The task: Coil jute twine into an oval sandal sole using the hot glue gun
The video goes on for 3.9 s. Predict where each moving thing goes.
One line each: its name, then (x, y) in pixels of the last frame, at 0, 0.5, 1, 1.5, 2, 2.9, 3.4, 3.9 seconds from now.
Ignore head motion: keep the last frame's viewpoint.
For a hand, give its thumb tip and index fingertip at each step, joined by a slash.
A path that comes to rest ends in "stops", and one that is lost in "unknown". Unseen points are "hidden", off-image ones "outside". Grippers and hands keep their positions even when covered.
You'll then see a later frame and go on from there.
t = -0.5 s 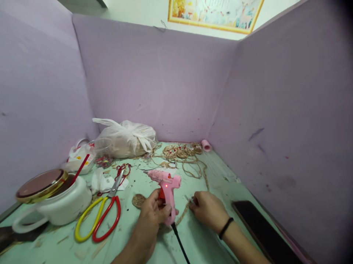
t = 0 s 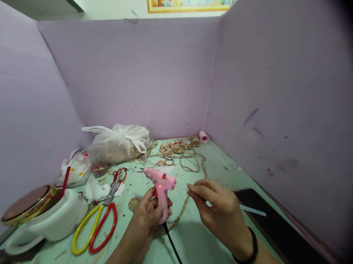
pink hot glue gun: (162, 187) (163, 187) (167, 194) (167, 191) (167, 192) (172, 192) (191, 190) (192, 196)
translucent glue stick: (232, 205) (239, 205) (242, 211) (234, 204) (233, 200) (228, 209) (238, 191) (242, 201)
coiled jute twine sole: (135, 205) (135, 205) (135, 205) (135, 205) (135, 205) (135, 205) (144, 208) (144, 195)
left hand: (165, 203)/(163, 190) (170, 206)/(166, 190) (172, 212)/(169, 198) (171, 210)/(168, 194) (173, 213)/(169, 196) (180, 217)/(167, 184) (131, 214)/(147, 198) (140, 206)/(146, 195)
right hand: (193, 191)/(187, 191) (194, 190)/(189, 195) (189, 194)/(194, 212) (193, 196)/(195, 200) (193, 196)/(198, 211) (169, 209)/(167, 200) (185, 199)/(181, 204) (187, 212)/(187, 223)

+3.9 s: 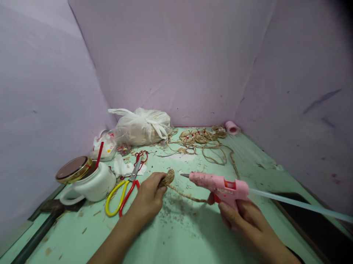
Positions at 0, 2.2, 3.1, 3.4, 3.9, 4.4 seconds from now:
pink hot glue gun: (223, 188) (219, 199) (220, 195) (222, 188) (231, 176) (207, 169)
translucent glue stick: (301, 205) (272, 228) (291, 226) (305, 198) (267, 164) (243, 164)
coiled jute twine sole: (167, 178) (172, 178) (173, 180) (174, 182) (150, 171) (142, 158)
left hand: (163, 187)/(169, 178) (166, 188)/(171, 176) (163, 187)/(170, 175) (165, 189)/(172, 176) (152, 176)/(154, 180) (147, 170)/(148, 159)
right hand: (218, 202)/(214, 213) (212, 210)/(199, 189) (217, 213)/(206, 190) (219, 195)/(216, 208) (231, 180)/(236, 193) (201, 168)/(203, 177)

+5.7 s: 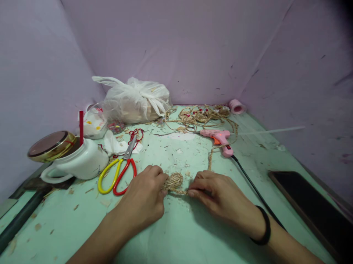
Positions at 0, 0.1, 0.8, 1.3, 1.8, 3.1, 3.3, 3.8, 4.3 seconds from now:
coiled jute twine sole: (173, 182) (173, 182) (173, 184) (173, 184) (174, 185) (175, 187) stops
left hand: (163, 190)/(170, 187) (162, 190)/(170, 186) (162, 191)/(169, 191) (162, 191)/(169, 193) (163, 190)/(171, 193) (164, 190)/(174, 192) (165, 190)/(174, 190) (164, 193)/(172, 190) (170, 194)/(174, 190)
right hand: (189, 190)/(190, 197) (191, 192)/(191, 195) (188, 183)/(188, 184) (192, 177)/(192, 181) (189, 175)/(185, 177) (189, 177)/(184, 180) (188, 189)/(184, 182) (181, 192)/(178, 175) (193, 182)/(185, 178)

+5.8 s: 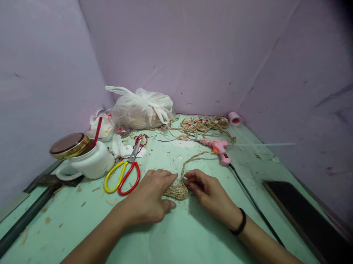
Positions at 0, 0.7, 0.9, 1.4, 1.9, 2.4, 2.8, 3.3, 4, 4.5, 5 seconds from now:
pink hot glue gun: (218, 147) (218, 147) (218, 147) (218, 147) (218, 147) (218, 147) (218, 147) (218, 147) (217, 145) (202, 150) (228, 153)
translucent glue stick: (261, 144) (261, 144) (261, 144) (261, 144) (261, 144) (261, 144) (261, 144) (261, 144) (261, 144) (232, 132) (225, 124)
coiled jute twine sole: (176, 191) (173, 191) (173, 192) (174, 193) (171, 192) (169, 190) (171, 182) (183, 166) (152, 156) (135, 143) (151, 154)
left hand: (171, 203)/(179, 183) (164, 196)/(170, 191) (164, 197)/(170, 192) (164, 196)/(170, 198) (166, 195)/(164, 194) (167, 197)/(169, 194) (159, 187)/(165, 185) (174, 178)/(156, 147) (154, 160)/(151, 155) (134, 146)/(132, 143) (155, 154)/(151, 151)
right hand: (191, 184)/(184, 178) (176, 197)/(173, 189) (177, 197)/(173, 191) (176, 198)/(173, 193) (173, 195)/(172, 202) (175, 197)/(172, 197) (197, 166)/(198, 166) (184, 177)/(187, 173) (218, 155)/(225, 157) (206, 163)/(206, 162) (243, 171)/(225, 173)

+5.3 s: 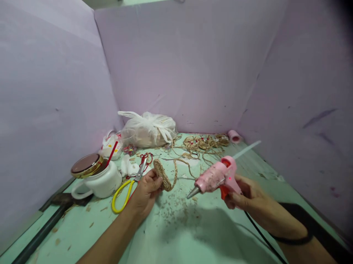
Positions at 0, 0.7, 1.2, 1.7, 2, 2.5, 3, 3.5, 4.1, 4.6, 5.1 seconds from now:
pink hot glue gun: (220, 177) (207, 183) (207, 183) (206, 184) (206, 184) (206, 183) stops
translucent glue stick: (247, 150) (281, 177) (283, 176) (283, 180) (284, 181) (285, 180) (284, 178) (283, 176) (283, 177) (283, 178) (283, 175)
coiled jute twine sole: (162, 175) (160, 174) (160, 174) (160, 174) (161, 174) (162, 175) (163, 176) (165, 177) stops
left hand: (167, 178)/(164, 169) (166, 177)/(163, 166) (166, 177)/(163, 166) (166, 177)/(163, 168) (166, 177)/(163, 168) (167, 178)/(164, 167) (168, 179)/(166, 169) (169, 181)/(169, 173) (170, 182)/(172, 176) stops
right hand: (229, 195)/(224, 195) (208, 193)/(211, 198) (208, 194)/(212, 199) (209, 193)/(214, 200) (209, 192)/(217, 202) (209, 193)/(213, 200) (210, 192)/(209, 193) stops

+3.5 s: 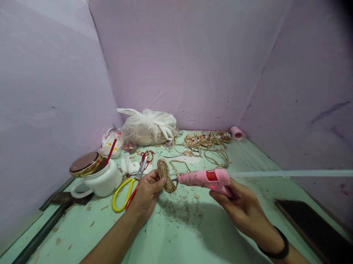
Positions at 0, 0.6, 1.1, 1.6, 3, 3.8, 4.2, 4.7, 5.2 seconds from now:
pink hot glue gun: (210, 180) (211, 178) (210, 179) (209, 179) (210, 179) (216, 175) (241, 157) (229, 162) (218, 163)
translucent glue stick: (291, 173) (291, 175) (291, 176) (290, 172) (291, 181) (294, 179) (276, 171) (262, 166) (252, 162)
coiled jute twine sole: (165, 175) (169, 177) (169, 178) (167, 176) (169, 178) (169, 179) (165, 176) (141, 159) (150, 167)
left hand: (170, 179)/(169, 171) (171, 180)/(173, 174) (171, 180)/(173, 174) (170, 179)/(172, 173) (171, 181)/(174, 173) (172, 181)/(174, 175) (168, 177)/(166, 170) (140, 161)/(138, 155) (151, 170)/(150, 162)
right hand: (212, 190)/(211, 190) (212, 190)/(211, 189) (211, 190)/(209, 189) (212, 189)/(210, 190) (212, 190)/(210, 188) (212, 186)/(210, 183) (235, 160)/(237, 166) (237, 182)/(233, 177) (219, 173)/(219, 173)

